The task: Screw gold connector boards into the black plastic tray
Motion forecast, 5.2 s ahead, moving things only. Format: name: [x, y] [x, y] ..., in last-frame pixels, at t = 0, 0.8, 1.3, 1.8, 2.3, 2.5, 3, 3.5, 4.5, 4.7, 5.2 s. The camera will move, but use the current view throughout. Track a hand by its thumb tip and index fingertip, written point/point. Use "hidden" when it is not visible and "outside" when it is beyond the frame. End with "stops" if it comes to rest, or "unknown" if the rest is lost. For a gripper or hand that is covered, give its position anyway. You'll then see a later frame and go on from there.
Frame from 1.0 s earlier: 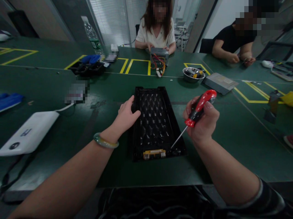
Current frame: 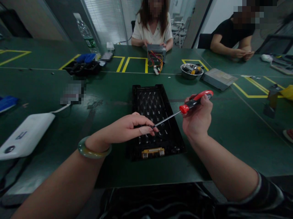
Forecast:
red and black screwdriver: [190, 106] [191, 106] [189, 103] [198, 107] [183, 114] stops
left hand: [152, 131]/[157, 132] [149, 120]/[152, 125] [148, 119]/[151, 122] [146, 114]/[145, 119] [143, 118]/[141, 122] [143, 122]/[138, 123] [145, 138]/[147, 142] [144, 143]/[145, 147] [144, 146]/[141, 148] [144, 144]/[141, 147] [143, 147]/[141, 148]
right hand: [207, 93]/[194, 98] [209, 95]/[197, 99] [205, 95]/[196, 97] [213, 94]/[201, 98] [187, 101]/[180, 104] [186, 101]/[180, 105] [188, 101]/[181, 105] [187, 101]/[180, 105] [185, 102]/[179, 106] [185, 102]/[180, 106] [188, 103]/[182, 105]

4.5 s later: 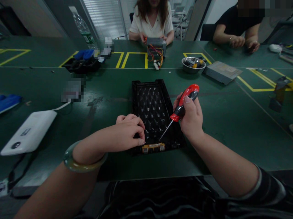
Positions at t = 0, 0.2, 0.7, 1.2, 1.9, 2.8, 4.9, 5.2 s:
red and black screwdriver: [180, 109] [181, 109] [182, 109] [172, 123] [170, 122] [164, 133] [163, 124] [162, 117]
left hand: [144, 141]/[141, 144] [144, 139]/[142, 143] [144, 142]/[141, 143] [142, 141]/[142, 143] [143, 142]/[141, 144] [145, 143]/[143, 141] [145, 142]/[145, 139] [144, 141]/[141, 140]
right hand: [185, 96]/[179, 100] [185, 96]/[180, 100] [188, 96]/[182, 99] [178, 126]/[172, 116] [167, 136]/[168, 110] [152, 162]/[145, 119] [149, 147]/[146, 126] [152, 139]/[147, 117]

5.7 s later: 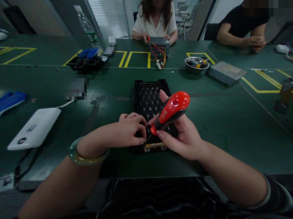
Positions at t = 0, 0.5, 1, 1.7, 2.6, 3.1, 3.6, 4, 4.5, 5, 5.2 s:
red and black screwdriver: [166, 116] [167, 113] [168, 113] [167, 114] [185, 93] [194, 92] [197, 93] [196, 94] [195, 96] [189, 99] [186, 102]
left hand: [146, 140]/[143, 139] [145, 140]/[144, 139] [145, 140]/[144, 139] [146, 140]/[144, 139] [147, 135]/[144, 137] [155, 128]/[155, 125] [159, 135]/[158, 132] [162, 139]/[161, 138] stops
right hand: [157, 135]/[153, 120] [157, 132]/[154, 113] [158, 134]/[154, 112] [158, 133]/[154, 109] [174, 104]/[183, 84] [181, 103]/[187, 85] [184, 102]/[190, 90] [185, 105]/[189, 87] [182, 108]/[188, 87] [177, 112]/[183, 90] [175, 117]/[179, 92]

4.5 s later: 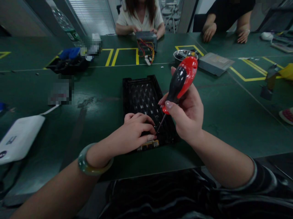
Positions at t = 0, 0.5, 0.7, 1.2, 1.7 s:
red and black screwdriver: [176, 89] [171, 93] [169, 96] [171, 104] [169, 103]
right hand: [164, 102]/[169, 81] [160, 108]/[164, 84] [159, 113]/[161, 86] [158, 126]/[152, 93] [157, 126]/[158, 90]

